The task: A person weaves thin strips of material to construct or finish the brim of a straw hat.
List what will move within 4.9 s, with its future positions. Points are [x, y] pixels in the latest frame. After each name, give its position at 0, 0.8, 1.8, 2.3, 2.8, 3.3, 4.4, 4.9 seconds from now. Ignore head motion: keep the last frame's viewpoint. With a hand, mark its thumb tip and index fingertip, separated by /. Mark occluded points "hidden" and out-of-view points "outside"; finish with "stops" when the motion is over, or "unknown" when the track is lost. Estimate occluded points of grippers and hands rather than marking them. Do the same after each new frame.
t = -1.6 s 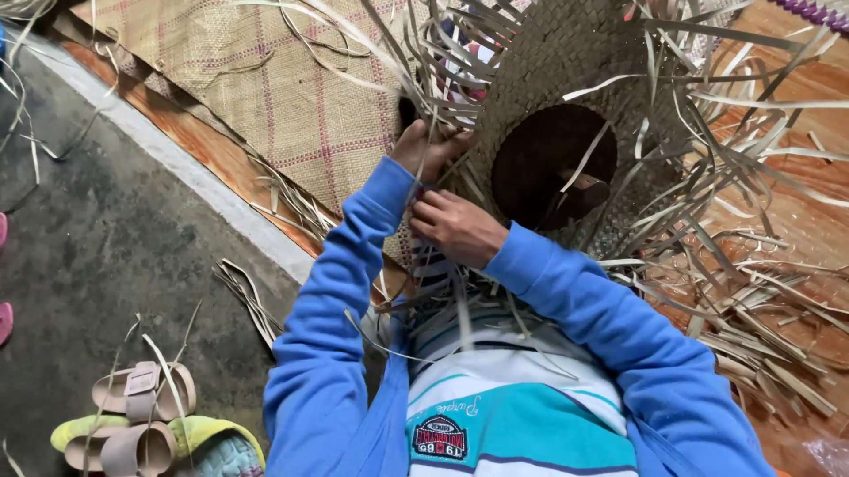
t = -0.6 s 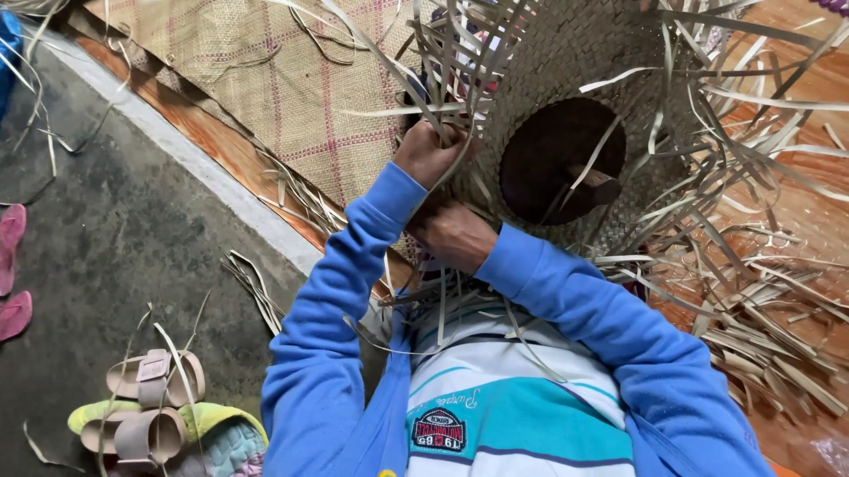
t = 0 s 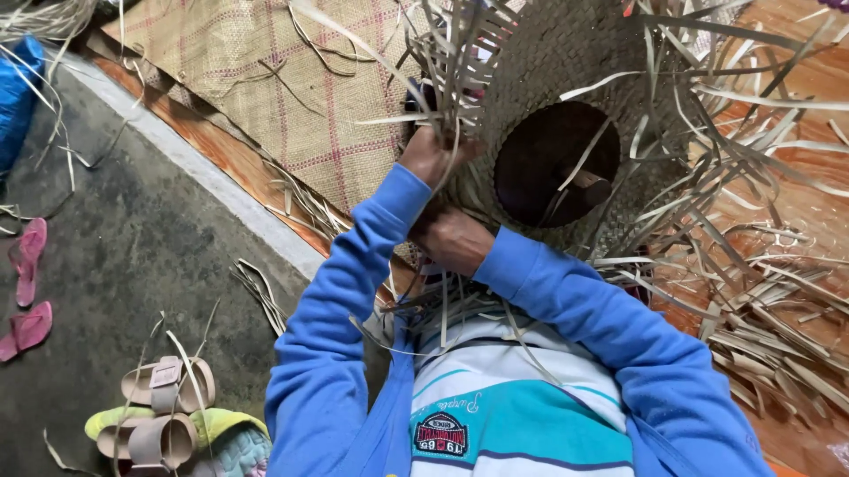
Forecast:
partly woven straw hat on a wooden form: [577, 126] [577, 129] [563, 131] [572, 128] [555, 122] [570, 122] [559, 119] [554, 119]
left hand: [484, 143]/[477, 142] [415, 170]/[419, 156] [470, 161]/[467, 170] [469, 197]/[468, 194] [452, 199]/[460, 198] [456, 187]/[458, 175] [460, 185]/[462, 182] [464, 184]/[468, 181]
right hand: [419, 243]/[416, 231] [412, 259]/[424, 249] [406, 275]/[414, 264] [412, 296]/[418, 291] [452, 186]/[450, 183] [456, 179]/[461, 176] [480, 194]/[455, 168] [460, 138]/[460, 140]

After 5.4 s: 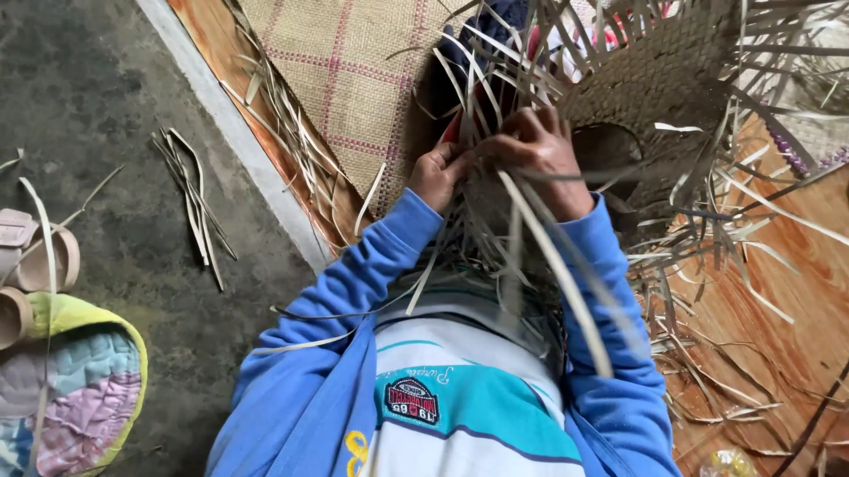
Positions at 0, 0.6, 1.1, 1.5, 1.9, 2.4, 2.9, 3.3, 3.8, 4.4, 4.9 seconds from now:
left hand: [474, 154]/[475, 155] [466, 159]/[468, 151] [458, 160]/[459, 153] [456, 154]/[462, 141] [459, 145]/[454, 142] [476, 134]/[483, 122] [466, 132]/[455, 131] [485, 143]/[472, 150] [487, 142]/[485, 146] [489, 136]/[493, 130] [494, 134]/[492, 140]
right hand: [492, 155]/[491, 148] [479, 173]/[477, 161] [488, 138]/[485, 147] [507, 136]/[500, 142] [501, 151]/[491, 163] [490, 110]/[489, 105] [504, 152]/[505, 156] [522, 161]/[508, 153] [504, 117]/[504, 116] [514, 120]/[517, 124] [513, 139]/[507, 131]

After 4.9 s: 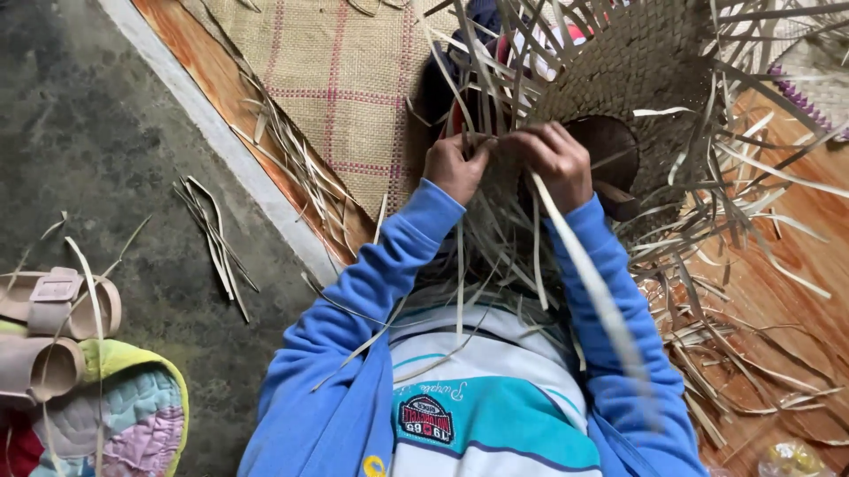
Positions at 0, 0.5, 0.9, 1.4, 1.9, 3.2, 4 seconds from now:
partly woven straw hat on a wooden form: [608, 119] [611, 118] [611, 120] [613, 118] [614, 122] [580, 139] [603, 135]
left hand: [492, 141]/[491, 146] [493, 137]/[499, 134] [502, 139]/[500, 145] [504, 137]/[499, 125] [497, 120]/[494, 141] [463, 177]/[468, 186] [502, 159]/[481, 174]
right hand: [507, 145]/[501, 138] [513, 125]/[512, 120] [518, 157]/[508, 153] [521, 94]/[535, 89] [507, 174]/[510, 181] [567, 204]/[578, 185] [482, 237]/[523, 169]

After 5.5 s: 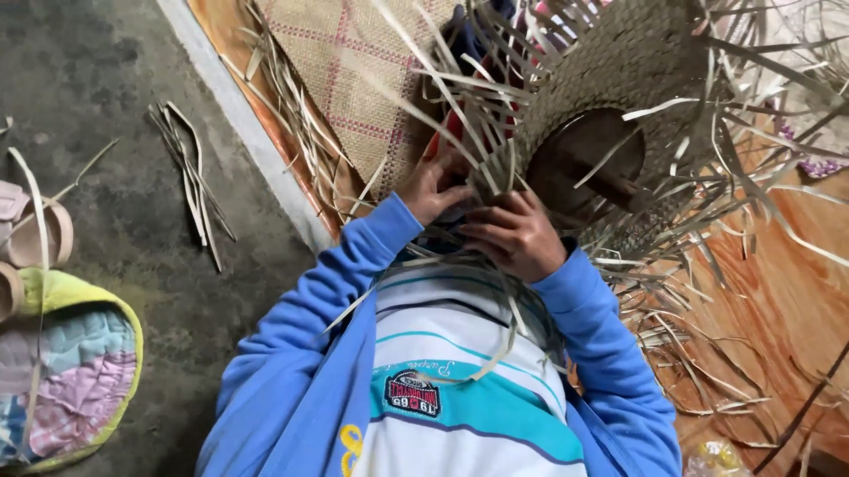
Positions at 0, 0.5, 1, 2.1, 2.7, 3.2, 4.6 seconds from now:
partly woven straw hat on a wooden form: [608, 130] [609, 129] [607, 128] [595, 131] [604, 154] [600, 158] [603, 164]
left hand: [472, 189]/[469, 163] [468, 182]/[454, 186] [468, 156]/[439, 193] [430, 204]/[417, 231] [471, 213]/[467, 187] [457, 188]/[458, 188] [501, 160]/[484, 162]
right hand: [461, 239]/[461, 227] [493, 214]/[530, 151] [508, 154]/[503, 125] [552, 183]/[550, 157] [457, 223]/[460, 219] [444, 234]/[450, 237] [433, 232]/[441, 233]

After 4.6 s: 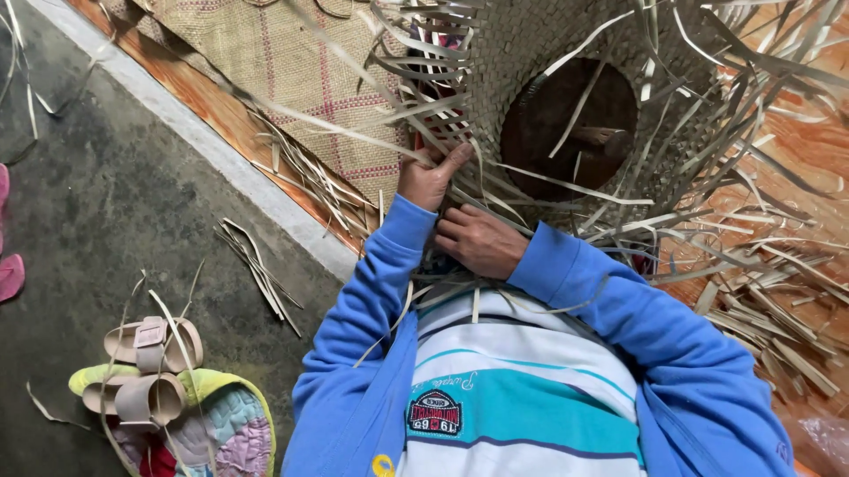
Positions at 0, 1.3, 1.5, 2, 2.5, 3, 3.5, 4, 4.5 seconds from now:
partly woven straw hat on a wooden form: [584, 106] [581, 109] [581, 109] [583, 108] [580, 112] [583, 106] [580, 103] [582, 94] [576, 90]
left hand: [477, 151]/[466, 159] [477, 140]/[468, 155] [488, 134]/[479, 144] [474, 143]/[468, 144] [474, 138]/[463, 144] [476, 137]/[470, 147] [486, 151]/[473, 145] [464, 130]/[461, 166] [471, 137]/[469, 156]
right hand: [432, 245]/[447, 241] [440, 243]/[439, 238] [434, 239]/[430, 244] [434, 236]/[436, 245] [434, 247]/[446, 252] [437, 240]/[445, 251] [436, 240]/[446, 237] [441, 242]/[451, 237] [502, 150]/[483, 122]

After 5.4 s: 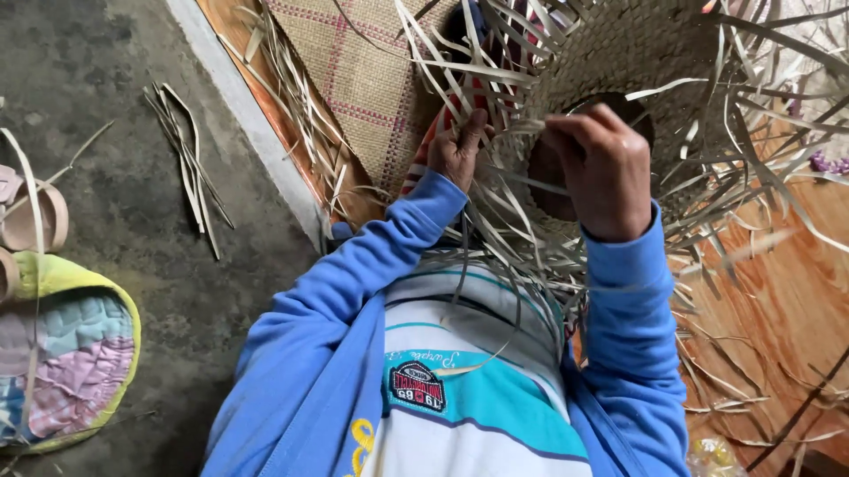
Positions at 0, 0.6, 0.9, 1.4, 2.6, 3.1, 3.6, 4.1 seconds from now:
partly woven straw hat on a wooden form: [617, 119] [616, 112] [604, 108] [600, 110] [598, 110] [595, 110] [632, 115] [612, 117]
left hand: [482, 118]/[491, 136] [481, 110]/[474, 117] [467, 168]/[473, 160] [470, 179]/[456, 170] [397, 200]/[396, 196] [441, 175]/[443, 167] [466, 165]/[465, 155] [458, 152]/[460, 153]
right hand: [544, 137]/[545, 128] [498, 190]/[507, 174] [512, 191]/[517, 139] [517, 197]/[522, 196] [486, 178]/[481, 171] [563, 243]/[555, 232] [509, 215]/[522, 161] [531, 234]/[536, 228]

